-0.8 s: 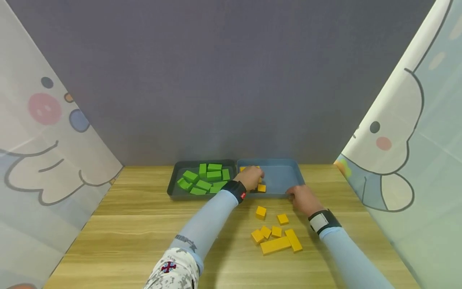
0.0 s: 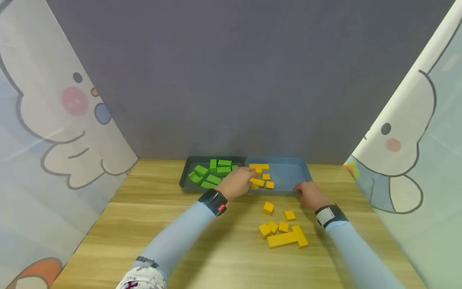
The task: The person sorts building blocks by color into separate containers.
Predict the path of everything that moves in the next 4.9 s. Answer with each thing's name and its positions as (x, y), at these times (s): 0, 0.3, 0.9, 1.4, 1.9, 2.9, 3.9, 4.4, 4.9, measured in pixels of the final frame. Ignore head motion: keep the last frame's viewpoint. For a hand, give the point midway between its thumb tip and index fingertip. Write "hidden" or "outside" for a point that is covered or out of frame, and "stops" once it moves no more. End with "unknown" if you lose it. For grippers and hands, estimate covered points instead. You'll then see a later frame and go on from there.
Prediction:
small yellow cube block: (269, 208) (269, 208) (269, 208) (269, 209) (268, 212) (257, 190) (271, 178) (277, 173) (276, 172)
left hand: (256, 183) (246, 199) (268, 204) (274, 212) (269, 219) (262, 193) (276, 171) stops

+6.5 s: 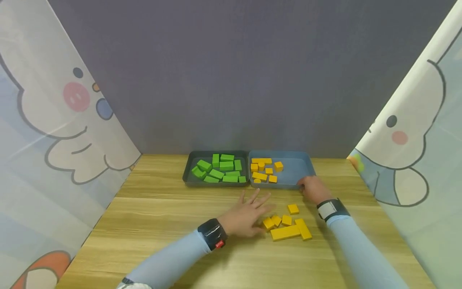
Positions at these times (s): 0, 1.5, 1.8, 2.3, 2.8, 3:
small yellow cube block: (268, 224) (254, 223) (251, 215) (250, 196) (258, 182) (262, 175)
left hand: (272, 224) (256, 231) (251, 221) (252, 200) (262, 186) (266, 179)

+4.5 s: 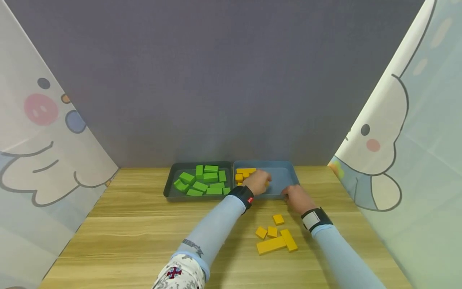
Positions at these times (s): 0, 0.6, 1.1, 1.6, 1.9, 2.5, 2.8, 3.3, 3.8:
small yellow square block: (261, 233) (261, 233) (261, 233) (261, 233) (261, 233) (261, 236) (252, 233) (241, 201) (254, 177)
left hand: (270, 186) (265, 184) (260, 198) (265, 230) (266, 234) (267, 237) (252, 240) (243, 206) (259, 181)

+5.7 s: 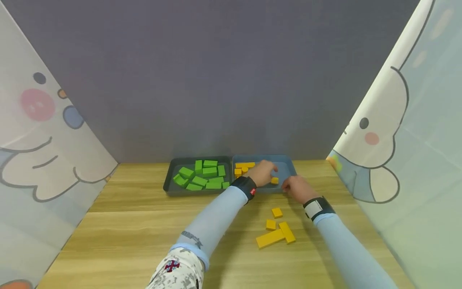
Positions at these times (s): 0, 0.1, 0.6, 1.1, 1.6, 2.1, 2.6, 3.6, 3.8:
long yellow plank block: (271, 238) (271, 238) (271, 238) (271, 238) (273, 238) (272, 238) (262, 234) (264, 164) (273, 162)
left hand: (277, 176) (276, 175) (274, 182) (273, 225) (279, 237) (271, 230) (254, 244) (261, 171) (273, 166)

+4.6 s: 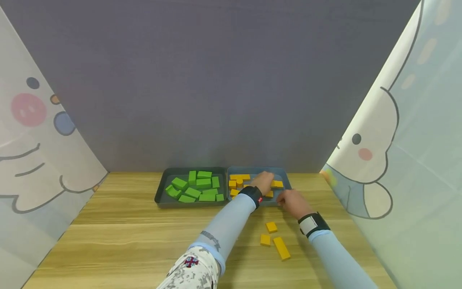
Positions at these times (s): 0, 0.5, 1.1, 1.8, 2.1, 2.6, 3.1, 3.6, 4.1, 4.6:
medium yellow rectangular block: (282, 248) (282, 248) (282, 248) (282, 248) (282, 248) hidden hidden hidden (256, 233) (253, 179)
left hand: (273, 186) (269, 183) (267, 178) (279, 224) (287, 248) (290, 258) (285, 263) (270, 273) (253, 239) (253, 184)

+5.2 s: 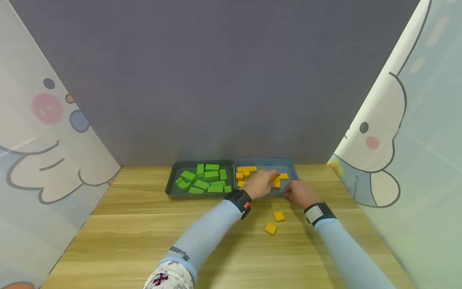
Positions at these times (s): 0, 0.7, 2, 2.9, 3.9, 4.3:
small yellow square block: (271, 229) (271, 229) (271, 229) hidden (255, 200) (255, 170)
left hand: (279, 181) (279, 189) (272, 190) (282, 236) (258, 204) (256, 173)

